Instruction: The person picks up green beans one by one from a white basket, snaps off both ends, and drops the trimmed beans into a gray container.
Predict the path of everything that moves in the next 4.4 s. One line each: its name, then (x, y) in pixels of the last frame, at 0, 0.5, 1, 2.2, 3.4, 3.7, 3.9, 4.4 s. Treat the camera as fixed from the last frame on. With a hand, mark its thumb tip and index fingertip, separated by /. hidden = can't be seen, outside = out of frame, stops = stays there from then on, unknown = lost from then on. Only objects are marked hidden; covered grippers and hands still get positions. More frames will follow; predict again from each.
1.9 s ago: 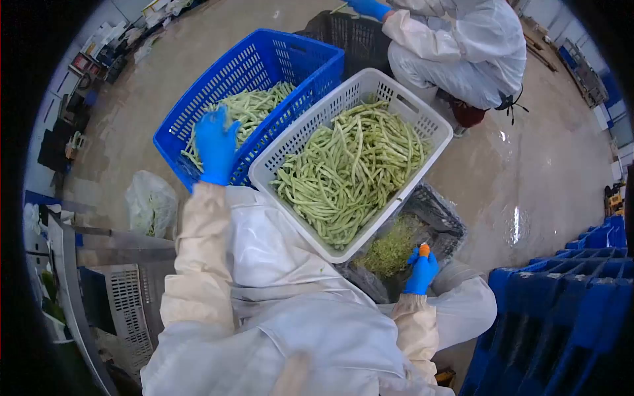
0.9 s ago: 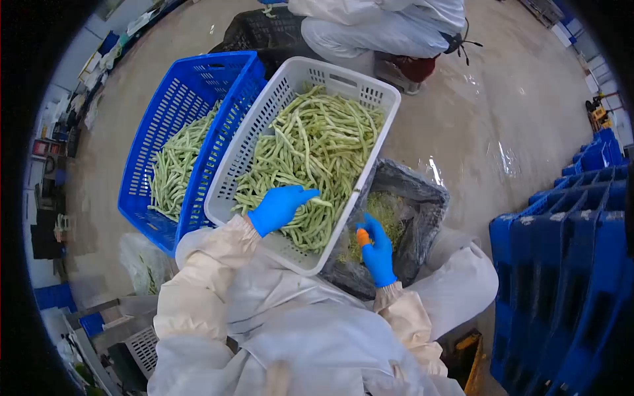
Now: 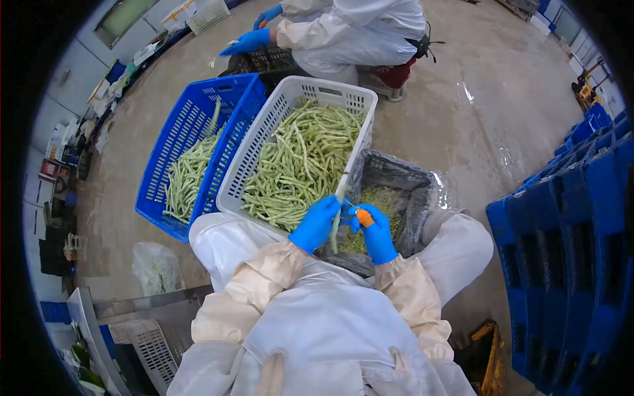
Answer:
small orange-handled knife: (363, 216) (352, 224) (347, 228) (355, 218) (344, 224) (336, 231) stops
green bean: (337, 213) (332, 187) (342, 184) hidden hidden hidden hidden hidden
curved green bean: hidden hidden hidden hidden (320, 187) (322, 195) (324, 200) (327, 214)
left hand: (341, 208)/(347, 205) (316, 151)/(331, 151) (338, 171)/(346, 167) (300, 200)/(299, 200) (315, 179)/(318, 179) (319, 182)/(326, 184) (319, 180)/(326, 180) (341, 192)/(342, 197)
right hand: (360, 211)/(353, 213) (349, 221)/(338, 219) (345, 227)/(339, 227) (355, 214)/(358, 209) (340, 220)/(331, 221) (335, 229)/(335, 221) stops

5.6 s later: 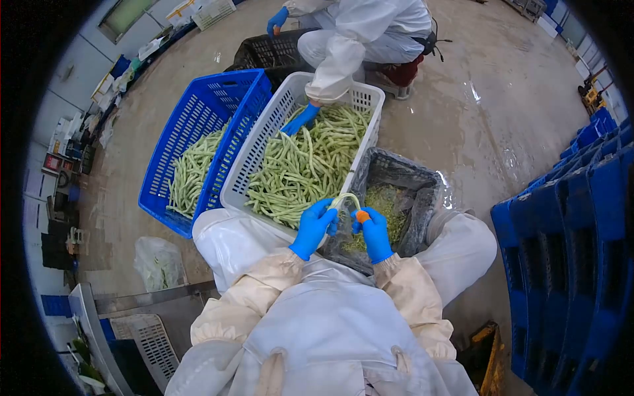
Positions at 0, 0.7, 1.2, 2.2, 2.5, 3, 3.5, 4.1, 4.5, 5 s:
small orange-handled knife: (362, 216) (360, 221) (363, 226) (345, 227) (341, 229) (343, 229) (348, 223) (358, 216) (366, 216) (383, 211)
curved green bean: (339, 200) (225, 162) hidden hidden hidden hidden hidden hidden hidden hidden
long pale green bean: hidden hidden hidden hidden hidden hidden (312, 145) (326, 191) (335, 199) (309, 168)
left hand: (335, 210)/(338, 208) (219, 163)/(226, 161) (236, 147)/(228, 135) (309, 168)/(304, 170) (233, 138)/(229, 138) (318, 152)/(313, 153) (320, 155)/(316, 156) (321, 197)/(325, 192) (328, 205)/(329, 198) (309, 160)/(316, 157)
right hand: (358, 214)/(353, 215) (358, 220)/(354, 224) (364, 227)/(367, 214) (344, 226)/(347, 217) (340, 228)/(342, 220) (342, 227)/(344, 219) (347, 222)/(350, 215) (356, 212)/(351, 207) (363, 211)/(356, 213) (380, 209)/(374, 209)

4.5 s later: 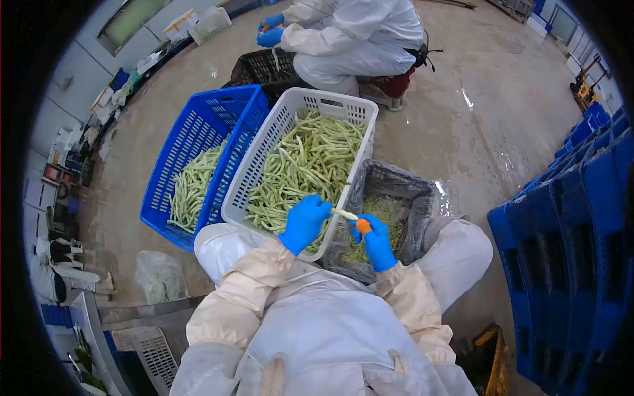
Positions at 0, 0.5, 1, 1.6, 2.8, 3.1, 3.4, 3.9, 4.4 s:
small orange-handled knife: (363, 226) (378, 221) (356, 233) (351, 233) (365, 238) (354, 234) (343, 226) (343, 235) (335, 248)
long pale green bean: (332, 211) (306, 182) (313, 187) (317, 188) hidden hidden hidden hidden hidden
green bean: hidden hidden hidden hidden hidden hidden (283, 162) (316, 196) (332, 200)
left hand: (326, 217)/(326, 210) (306, 175)/(313, 171) (303, 168)/(317, 161) (313, 174)/(320, 167) (280, 178)/(280, 176) (283, 187)/(284, 188) (282, 178)/(282, 178) (320, 203)/(322, 202) (331, 205)/(329, 205)
right hand: (360, 222)/(352, 224) (376, 218)/(370, 219) (354, 230)/(346, 224) (348, 230)/(343, 230) (366, 238)/(367, 227) (351, 235)/(353, 230) (342, 224)/(341, 218) (339, 230)/(337, 227) (335, 243)/(333, 240)

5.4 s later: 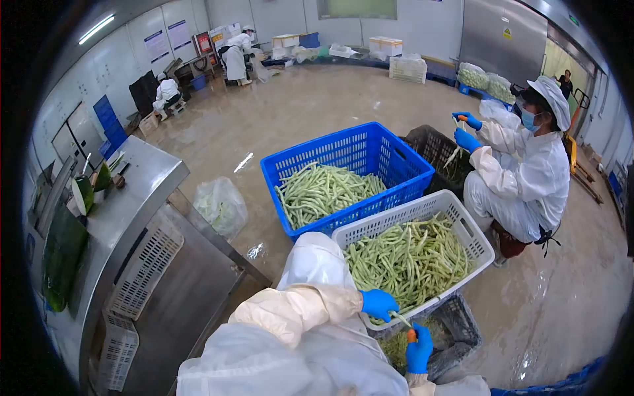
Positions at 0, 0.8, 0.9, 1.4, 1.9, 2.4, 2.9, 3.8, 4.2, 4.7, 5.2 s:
small orange-handled knife: (412, 335) (423, 333) (428, 333) (430, 341) (414, 331) (417, 323) (416, 334) (400, 338) (472, 360) (420, 336) (427, 334)
green bean: (395, 315) (408, 320) (412, 321) (340, 147) hidden hidden hidden hidden hidden hidden hidden
long pale green bean: hidden hidden hidden hidden hidden (411, 251) (432, 284) (428, 309) (407, 299) (393, 309) (398, 312)
left hand: (389, 316)/(390, 314) (400, 323)/(402, 318) (405, 327)/(405, 326) (343, 156)/(335, 151) (410, 240)/(415, 237) (393, 252)/(390, 255) (422, 302)/(421, 304) (431, 306)/(429, 308) (393, 299)/(394, 301) (389, 304)/(392, 308) (387, 311)/(388, 312)
right hand: (411, 333)/(415, 328) (422, 329)/(421, 327) (429, 329)/(425, 326) (428, 339)/(428, 340) (414, 329)/(421, 326) (418, 321)/(422, 318) (417, 331)/(421, 325) (401, 335)/(404, 331) (469, 358)/(471, 356) (420, 334)/(424, 326) (423, 332)/(423, 328)

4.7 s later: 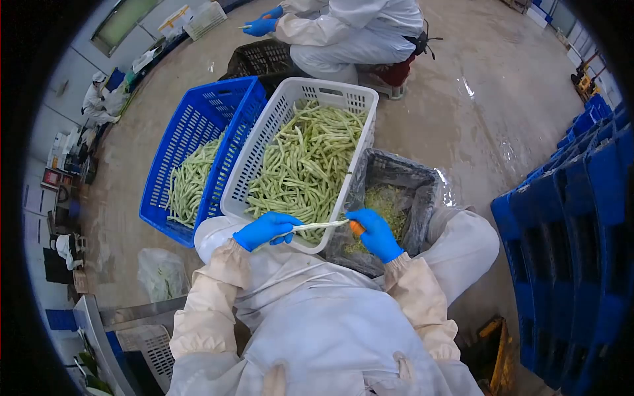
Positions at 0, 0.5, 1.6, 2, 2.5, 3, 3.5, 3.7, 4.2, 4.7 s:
small orange-handled knife: (356, 227) (362, 219) (357, 223) (354, 221) (338, 222) (345, 232) (337, 238) (351, 227) (364, 216) (372, 212)
long pale green bean: (302, 228) (315, 224) hidden hidden hidden hidden hidden hidden hidden hidden
long pale green bean: hidden hidden hidden hidden (289, 177) (311, 180) (319, 191) (337, 190) (321, 218) (333, 218)
left hand: (293, 228)/(302, 227) (304, 232)/(307, 232) (280, 182)/(280, 182) (284, 181)/(285, 182) (310, 195)/(309, 194) (332, 208)/(330, 206) (320, 183)/(326, 188) (337, 188)/(341, 194) (311, 222)/(315, 222) (325, 224)/(327, 223)
right hand: (354, 225)/(350, 216) (356, 220)/(353, 217) (357, 222)/(359, 211) (353, 220)/(355, 212) (338, 218)/(338, 203) (345, 228)/(342, 217) (338, 237)/(335, 227) (351, 227)/(349, 218) (367, 209)/(366, 196) (365, 209)/(361, 207)

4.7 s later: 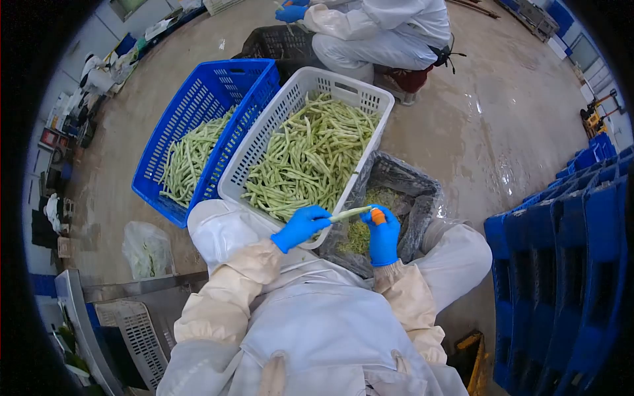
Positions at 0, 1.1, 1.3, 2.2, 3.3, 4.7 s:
small orange-handled knife: (377, 216) (363, 212) (361, 213) (356, 226) (344, 237) (353, 233)
long pale green bean: hidden hidden hidden (354, 208) (326, 171) (301, 228)
left hand: (328, 221)/(329, 220) (274, 162)/(273, 162) (268, 155)/(266, 154) (353, 214)/(359, 210) (330, 172)/(328, 173) (296, 224)/(299, 229)
right hand: (371, 212)/(367, 209) (363, 211)/(365, 205) (362, 211)/(363, 205) (355, 223)/(355, 211) (343, 233)/(342, 221) (354, 231)/(349, 218)

